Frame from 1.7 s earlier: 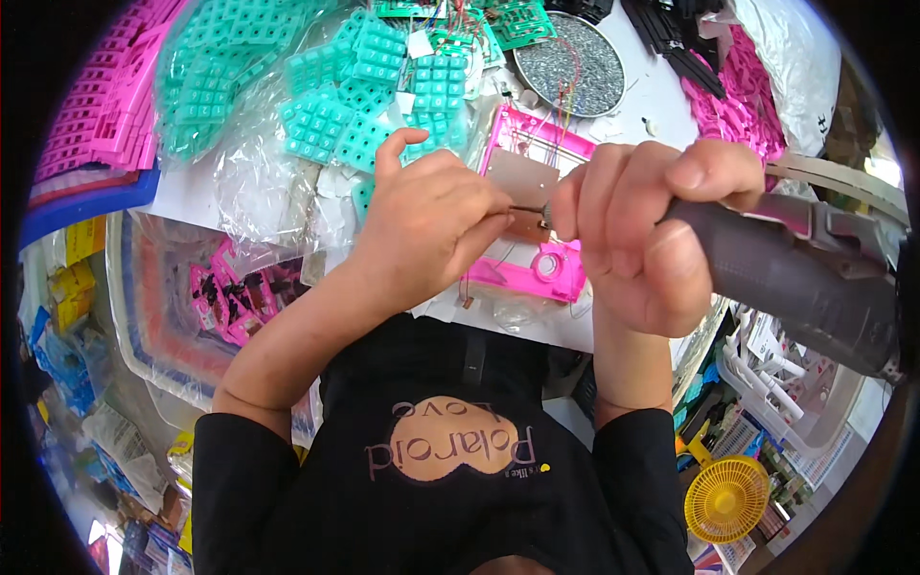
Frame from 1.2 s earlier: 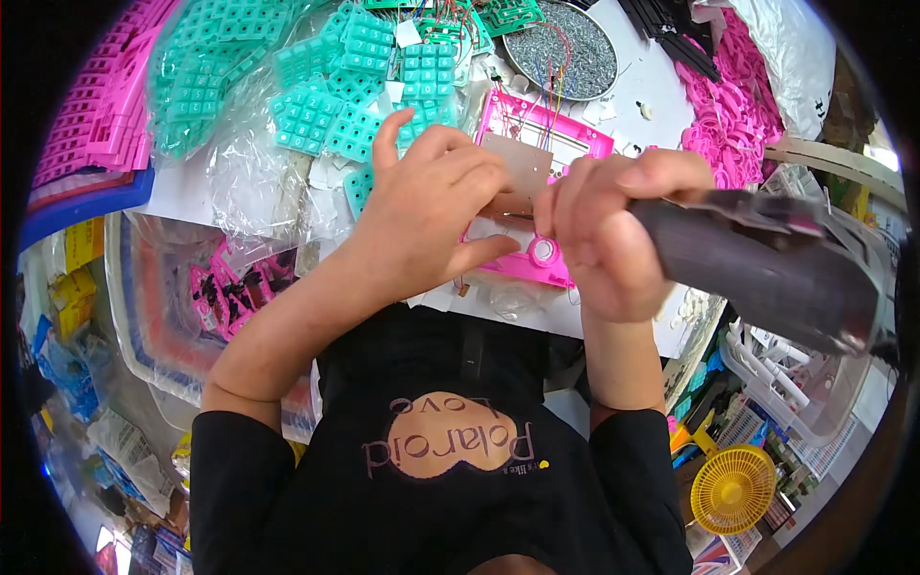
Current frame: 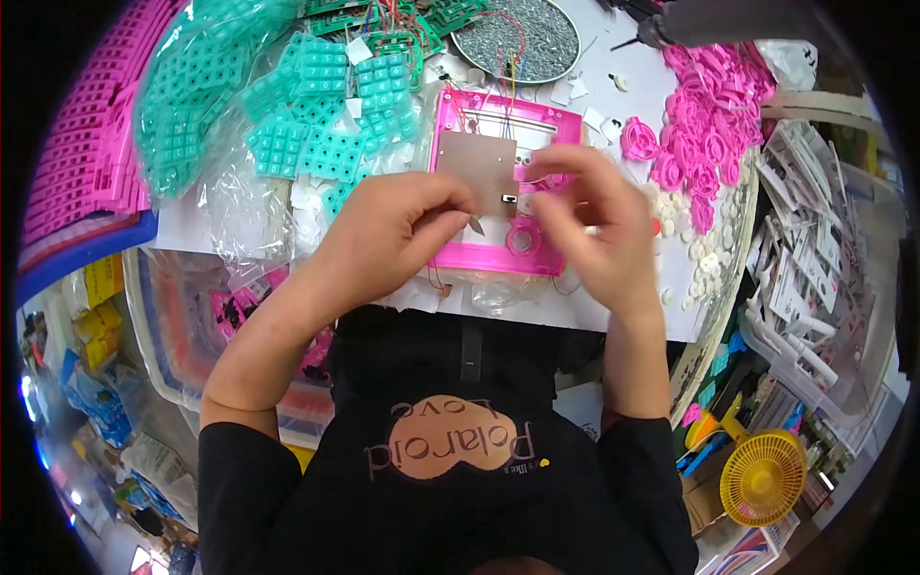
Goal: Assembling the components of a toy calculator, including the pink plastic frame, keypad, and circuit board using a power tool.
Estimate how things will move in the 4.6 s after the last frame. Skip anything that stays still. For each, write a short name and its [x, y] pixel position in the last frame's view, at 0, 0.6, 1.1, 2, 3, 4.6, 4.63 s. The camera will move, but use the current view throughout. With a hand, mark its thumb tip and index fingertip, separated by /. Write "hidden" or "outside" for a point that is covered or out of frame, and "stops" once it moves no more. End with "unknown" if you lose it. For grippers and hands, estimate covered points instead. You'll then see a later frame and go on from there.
small copper tab with wires: [476, 224] [468, 210] [466, 211] [466, 212] [464, 232] [448, 232] [447, 231]
left hand: [457, 221]/[461, 212] [450, 217]/[459, 207] [454, 224]/[455, 216] [452, 225]/[455, 219] [471, 203]/[473, 203] [434, 294]/[423, 283] [439, 292]/[426, 283]
right hand: [550, 199]/[547, 151] [481, 214]/[478, 202] [477, 219]/[477, 202] [480, 215]/[484, 200] [481, 246]/[476, 228] [501, 269]/[464, 218] [502, 270]/[463, 217]

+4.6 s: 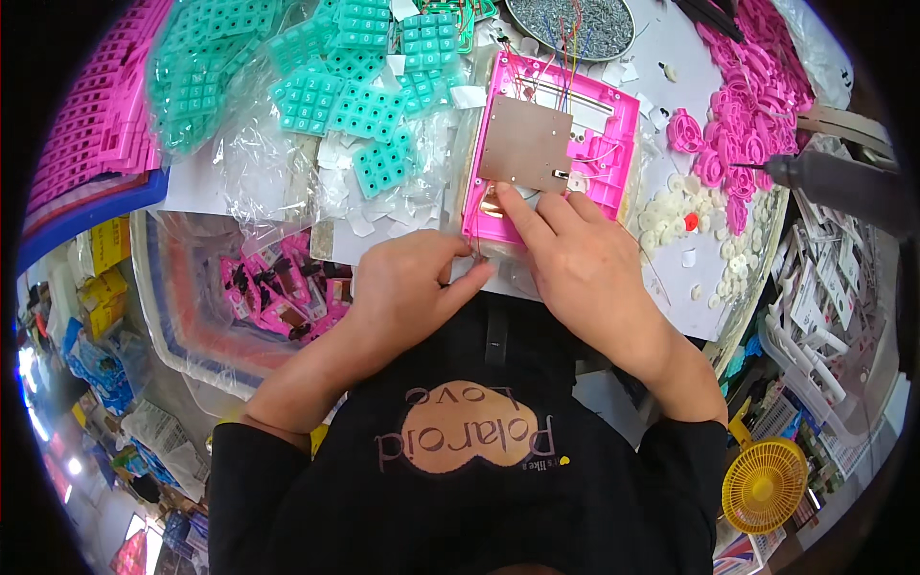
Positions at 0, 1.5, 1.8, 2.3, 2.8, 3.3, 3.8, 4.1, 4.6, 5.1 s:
thin red wire with metal contact: [479, 259] [567, 193] [558, 228] [557, 236] [567, 253] [575, 259] stops
thin coloured circuit board wires: [566, 78] [566, 78] [566, 78] [566, 78] [566, 78] [566, 78] [566, 78] [566, 94] [546, 125] [525, 155]
left hand: [473, 267]/[460, 256] [466, 217]/[493, 195] [445, 251]/[490, 201] [435, 239]/[498, 209] [465, 254]/[519, 225] [512, 290]/[568, 257] [518, 289]/[566, 258] [512, 236]/[543, 172] [529, 76]/[522, 58] [502, 55]/[500, 46]
right hand: [542, 248]/[508, 190] [590, 199]/[597, 184] [569, 251]/[576, 233] [582, 269]/[572, 244] [580, 263]/[592, 258] [580, 265]/[588, 258] [583, 262]/[585, 256] [585, 111]/[599, 108] [548, 141]/[555, 134] [557, 184]/[540, 147]

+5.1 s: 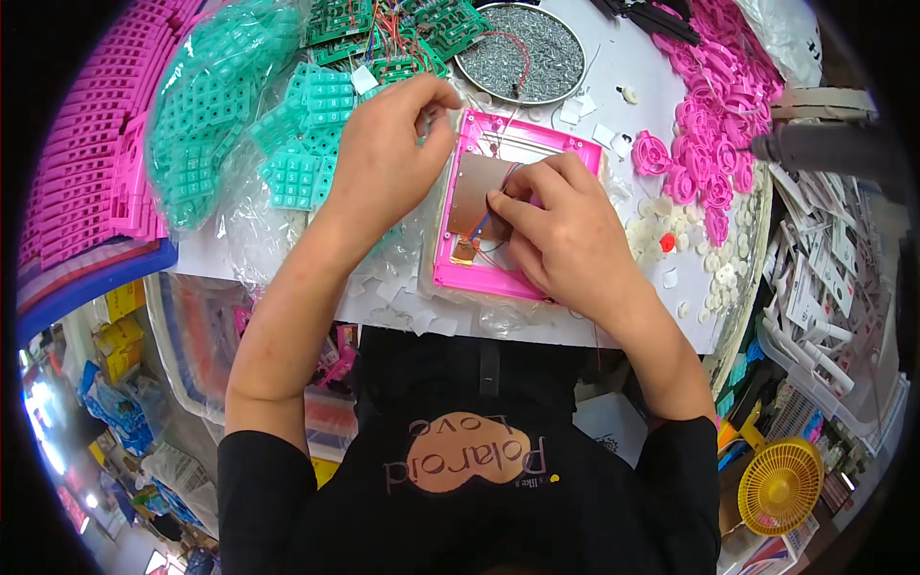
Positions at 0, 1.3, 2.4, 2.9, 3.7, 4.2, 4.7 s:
thin coloured circuit board wires: [493, 206] [535, 132] [537, 159] [544, 199] [548, 186] [544, 181] [543, 193]
left hand: [456, 116]/[454, 106] [518, 130]/[525, 115] [526, 144]/[526, 135] [531, 176]/[533, 172] [527, 167]/[525, 152] [529, 171]/[526, 159] [522, 167]/[530, 159]
right hand: [523, 231]/[501, 199] [552, 146]/[557, 141] [551, 201]/[558, 200] [542, 224]/[547, 217] [561, 199]/[563, 188] [552, 187]/[558, 179] [558, 222]/[554, 197]

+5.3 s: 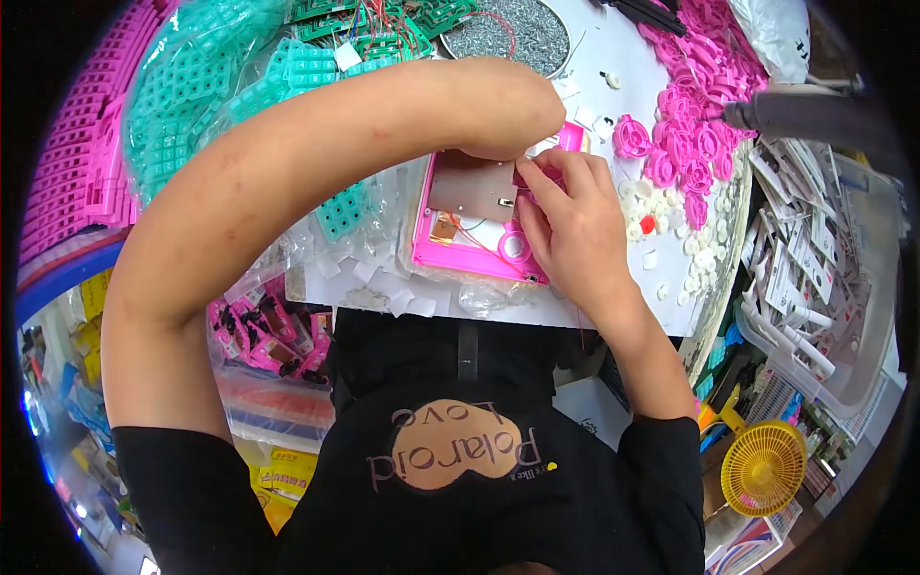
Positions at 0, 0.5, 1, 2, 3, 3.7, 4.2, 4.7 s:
black plastic module: hidden hidden hidden hidden hidden hidden [650, 5] [658, 126]
thin coloured circuit board wires: [520, 161] [514, 153] [500, 156] [427, 132] [460, 136] [488, 143] [483, 151] [464, 131]
left hand: [506, 138]/[502, 130] [485, 141]/[501, 129] [462, 163]/[484, 135] [296, 96]/[307, 46] [457, 110]/[447, 97] [465, 152]/[470, 141] [460, 156]/[468, 147] [448, 137]/[452, 131]
right hand: [529, 199]/[526, 165] [532, 209]/[517, 166] [532, 215]/[527, 183] [532, 216]/[527, 182] [533, 192]/[535, 153] [501, 174]/[499, 130] outside [660, 129]/[691, 107]

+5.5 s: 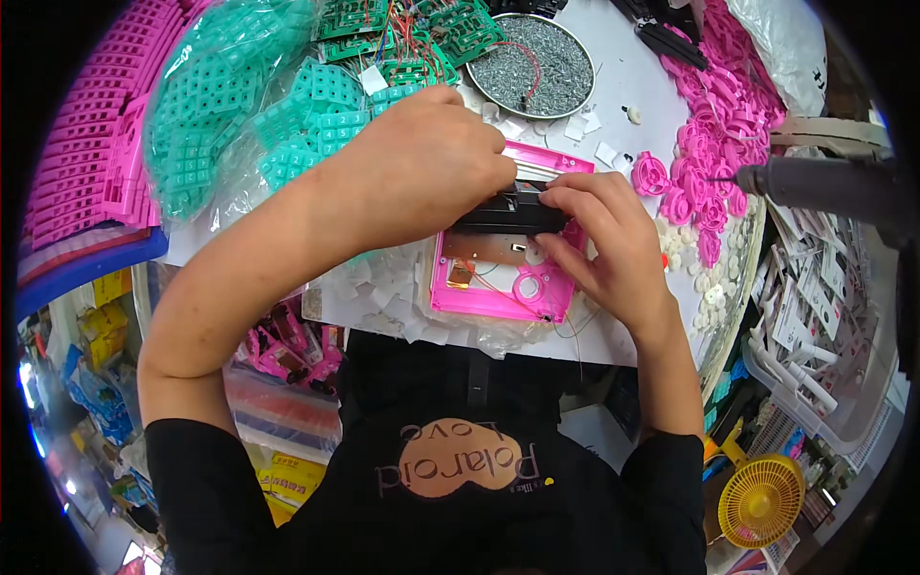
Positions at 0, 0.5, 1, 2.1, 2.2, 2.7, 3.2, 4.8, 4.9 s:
grey electric screwdriver: [831, 188] [831, 188] [831, 188] [831, 188] [831, 188] [831, 188] [777, 76] [723, 238] [723, 237]
black plastic module: [510, 213] [516, 216] [510, 220] [488, 227] [497, 218] [502, 215] [502, 215] [494, 220] [493, 220]
thin coloured circuit board wires: [513, 185] hidden hidden hidden [493, 187] [452, 166] stops
left hand: [476, 192]/[475, 183] [472, 205]/[467, 196] [475, 194]/[482, 184] [480, 195]/[465, 181] [484, 183]/[469, 173] [548, 93]/[540, 87] [580, 89]/[551, 84] [483, 244]/[482, 196] [483, 244]/[483, 196]
right hand: [552, 237]/[552, 198] [549, 238]/[548, 199] [547, 236]/[529, 191] [534, 246]/[508, 198] [540, 242]/[524, 185] [588, 221]/[603, 178] [760, 80]/outside [550, 196]/[573, 101] [545, 196]/[567, 109]

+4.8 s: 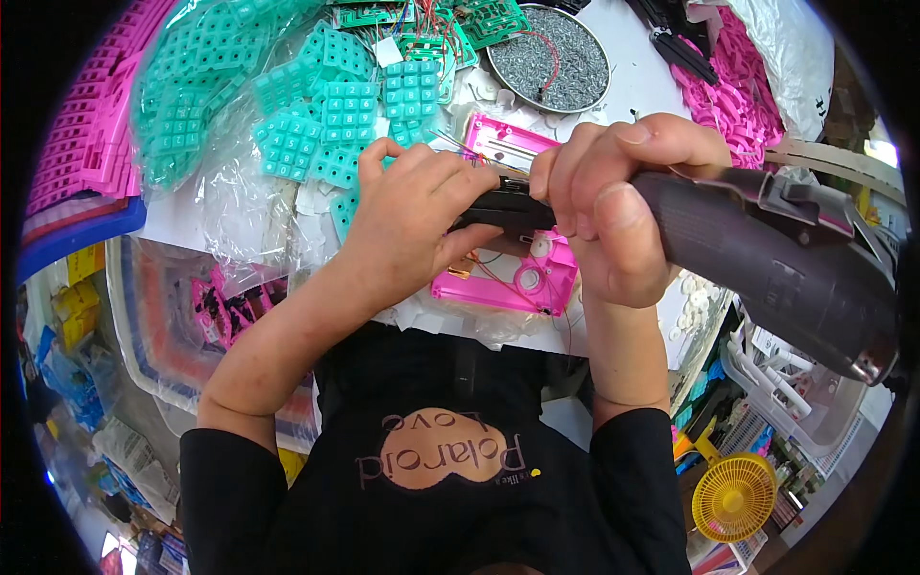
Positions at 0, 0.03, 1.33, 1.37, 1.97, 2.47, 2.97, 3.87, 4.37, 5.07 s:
grey electric screwdriver: [740, 252] [740, 250] [867, 150] [867, 150] [867, 150] [803, 155] [781, 114] [782, 299] [786, 296] [732, 159]
black plastic module: [500, 208] [499, 208] [532, 165] [533, 161] [534, 159] [535, 157] [535, 157] [535, 157] [535, 157] [552, 169]
left hand: [486, 232]/[493, 183] [486, 232]/[494, 183] [496, 213]/[494, 127] [496, 215]/[500, 133] [502, 214]/[518, 154] [570, 69]/[568, 70] [583, 64]/[565, 47] [549, 225]/[552, 215] [559, 217]/[555, 210] [544, 187]/[553, 162]
right hand: [603, 194]/[634, 106] [597, 194]/[627, 112] [559, 149]/[567, 176] [559, 145]/[567, 180] [566, 187]/[569, 153] unknown

